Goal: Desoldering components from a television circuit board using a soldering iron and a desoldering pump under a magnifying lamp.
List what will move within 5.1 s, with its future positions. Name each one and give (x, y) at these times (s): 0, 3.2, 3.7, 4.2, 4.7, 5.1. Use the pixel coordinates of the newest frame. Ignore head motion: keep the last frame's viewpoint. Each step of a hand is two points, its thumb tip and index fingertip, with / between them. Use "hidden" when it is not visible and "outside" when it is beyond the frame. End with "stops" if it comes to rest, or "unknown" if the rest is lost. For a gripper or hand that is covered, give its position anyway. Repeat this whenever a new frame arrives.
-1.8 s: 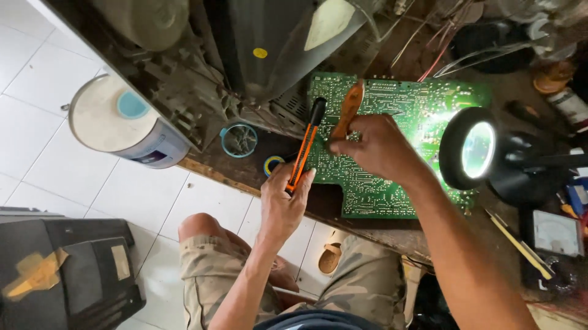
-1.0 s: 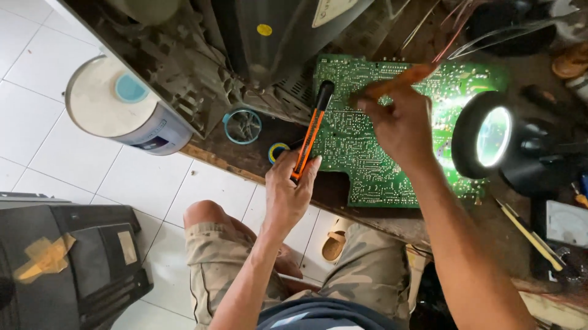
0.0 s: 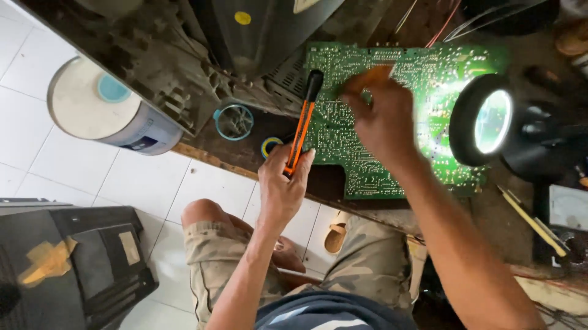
orange and black desoldering pump: (300, 138) (291, 148) (300, 142) stops
small wooden-handled brush: (366, 81) (483, 196) stops
left hand: (308, 154)/(304, 157) (307, 159)/(297, 173) (309, 154)/(302, 154) (309, 154)/(304, 151) (310, 156)/(306, 155) (310, 156)/(307, 159)

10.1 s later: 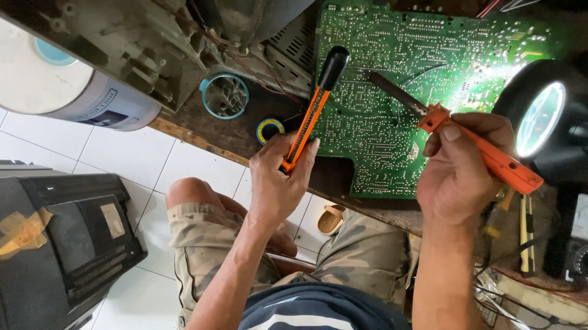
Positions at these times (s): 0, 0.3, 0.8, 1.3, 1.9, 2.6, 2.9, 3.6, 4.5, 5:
orange and black desoldering pump: (306, 126) (306, 126) (306, 127) (306, 126) (305, 127) (306, 126) (305, 128) (301, 268) (307, 319) (306, 254)
orange-handled soldering iron: (448, 127) (446, 127) (449, 127) (447, 127) (448, 127) (448, 127) (460, 129) (453, 212) (342, 248) (475, 161)
left hand: (314, 145)/(311, 141) (314, 145)/(311, 138) (314, 145)/(310, 139) (314, 144)/(311, 140) (314, 145)/(311, 139) (314, 145)/(311, 139) (315, 146)/(311, 139) (317, 288)/(310, 236) (340, 302)/(338, 276) (316, 274)/(298, 234)
right hand: (451, 129)/(457, 122) (449, 129)/(455, 122) (450, 131)/(457, 123) (450, 129)/(457, 122) (451, 130)/(457, 125) (449, 129)/(455, 122) (467, 134)/(471, 126) (456, 242)/(458, 198) (325, 280)/(323, 251) (489, 179)/(488, 149)

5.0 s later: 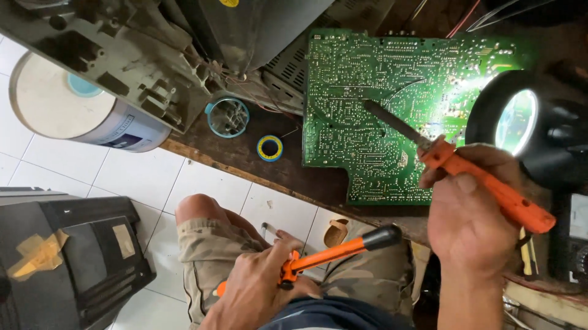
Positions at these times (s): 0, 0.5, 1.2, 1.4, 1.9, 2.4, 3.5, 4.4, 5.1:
orange and black desoldering pump: (308, 262) (309, 304) (237, 177) (241, 118) (284, 35) outside (272, 51) (292, 135) (292, 136)
orange-handled soldering iron: (450, 163) (340, 228) (429, 141) (426, 144) (422, 144) (421, 143) (434, 136) (424, 137) (429, 137)
left hand: (318, 281)/(299, 243) (361, 315)/(335, 259) (260, 181)/(272, 133) (250, 168)/(278, 26) (317, 109)/(332, 101) (352, 27)/(353, 38) (220, 38)/(296, 55) (312, 159)/(304, 147) (312, 160)/(305, 150)
right hand: (463, 177)/(462, 151) (332, 251)/(330, 228) (434, 149)/(438, 135) (429, 152)/(433, 138) (427, 151)/(429, 138) (424, 148)/(427, 136) (439, 145)/(443, 136) (430, 143)/(431, 132) (440, 142)/(438, 131)

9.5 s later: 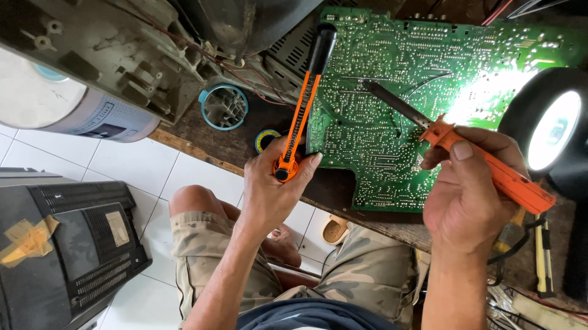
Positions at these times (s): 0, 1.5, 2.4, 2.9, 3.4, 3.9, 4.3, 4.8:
orange-handled soldering iron: (452, 142) (452, 144) (449, 141) (450, 141) (450, 141) (450, 140) (462, 137) (468, 124)
right hand: (462, 148)/(462, 135) (461, 150)/(463, 137) (456, 147)/(459, 133) (456, 147)/(458, 134) (459, 147)/(461, 134) (459, 148)/(462, 133) (473, 145)/(474, 130) (478, 135)/(477, 118)

